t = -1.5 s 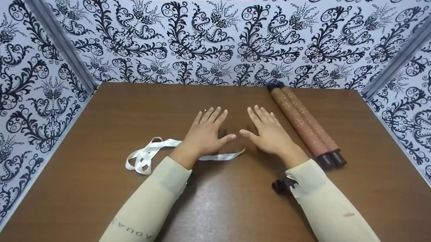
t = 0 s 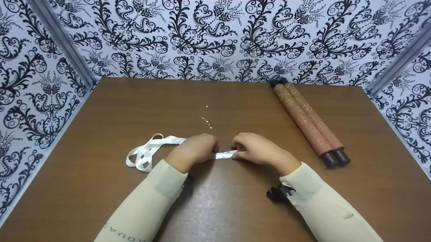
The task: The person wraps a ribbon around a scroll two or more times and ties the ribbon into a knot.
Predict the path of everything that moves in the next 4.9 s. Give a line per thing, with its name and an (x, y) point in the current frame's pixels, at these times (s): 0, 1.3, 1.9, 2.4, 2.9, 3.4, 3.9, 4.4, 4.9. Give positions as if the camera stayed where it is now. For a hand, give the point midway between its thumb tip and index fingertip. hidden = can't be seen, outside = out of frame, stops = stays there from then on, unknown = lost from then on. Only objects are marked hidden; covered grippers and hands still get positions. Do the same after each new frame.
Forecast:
white satin ribbon: (162, 142) (163, 142) (169, 142) (226, 149) (226, 147) stops
left hand: (216, 157) (227, 155) (223, 155) (221, 154) (216, 152) (207, 151) (200, 151) (196, 150) (193, 149)
right hand: (234, 155) (235, 152) (245, 151) (257, 151) (266, 151) (272, 150) (284, 148) (293, 148) (295, 148)

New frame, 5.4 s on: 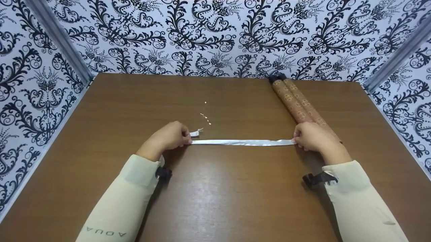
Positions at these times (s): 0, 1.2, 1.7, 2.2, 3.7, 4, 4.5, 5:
right hand: (295, 143) (295, 102) (296, 85) (298, 91) (295, 105) (296, 104) (299, 104) (303, 102)

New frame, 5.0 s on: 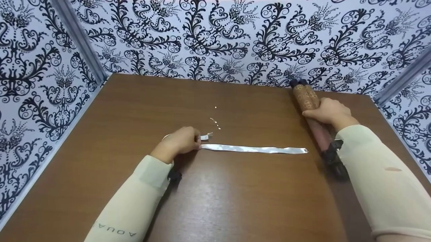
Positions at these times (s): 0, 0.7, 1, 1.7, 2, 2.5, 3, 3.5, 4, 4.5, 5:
red and gold scroll with dark end caps: (318, 126) (320, 128) (315, 127) (294, 130) (284, 134) (270, 140) (264, 144) (258, 147) (256, 151) stops
right hand: (313, 112) (313, 112) (310, 111) (287, 113) (278, 116) (265, 120) (260, 125) (255, 127) (253, 129) stops

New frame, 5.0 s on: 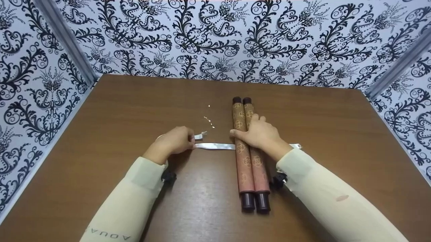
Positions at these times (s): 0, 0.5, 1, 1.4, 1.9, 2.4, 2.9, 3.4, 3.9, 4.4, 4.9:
left hand: (194, 148) (194, 148) (194, 148) (195, 148) (194, 149) (194, 149) (197, 142) (206, 141) (211, 137) (214, 137) (218, 139)
right hand: (245, 126) (247, 123) (264, 121) (265, 133) (269, 148) (268, 149) (264, 146) (268, 149) (272, 147) (281, 142) (290, 133)

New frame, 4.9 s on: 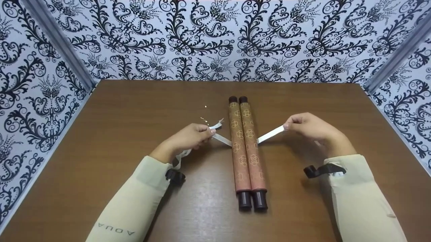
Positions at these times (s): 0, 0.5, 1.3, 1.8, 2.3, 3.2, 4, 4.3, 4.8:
white satin ribbon: (223, 140) (264, 136) (267, 139) (265, 141) (224, 140) (224, 139) (264, 138) stops
right hand: (286, 130) (298, 118) (308, 115) (278, 125) (262, 144) (265, 144) (290, 133) (298, 132) (298, 138)

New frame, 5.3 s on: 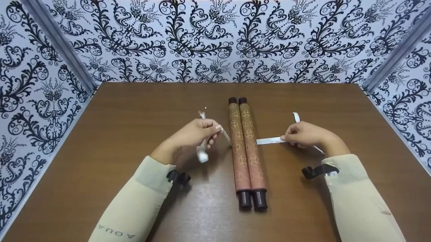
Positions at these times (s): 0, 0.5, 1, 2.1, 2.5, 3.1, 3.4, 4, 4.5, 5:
white satin ribbon: (264, 141) (263, 141) (263, 141) (256, 118) stops
left hand: (222, 133) (235, 112) (256, 110) (259, 118) stops
right hand: (286, 143) (280, 144) (276, 144) (263, 144) (261, 138) (257, 107) (254, 102) (245, 109) (250, 120) (253, 121)

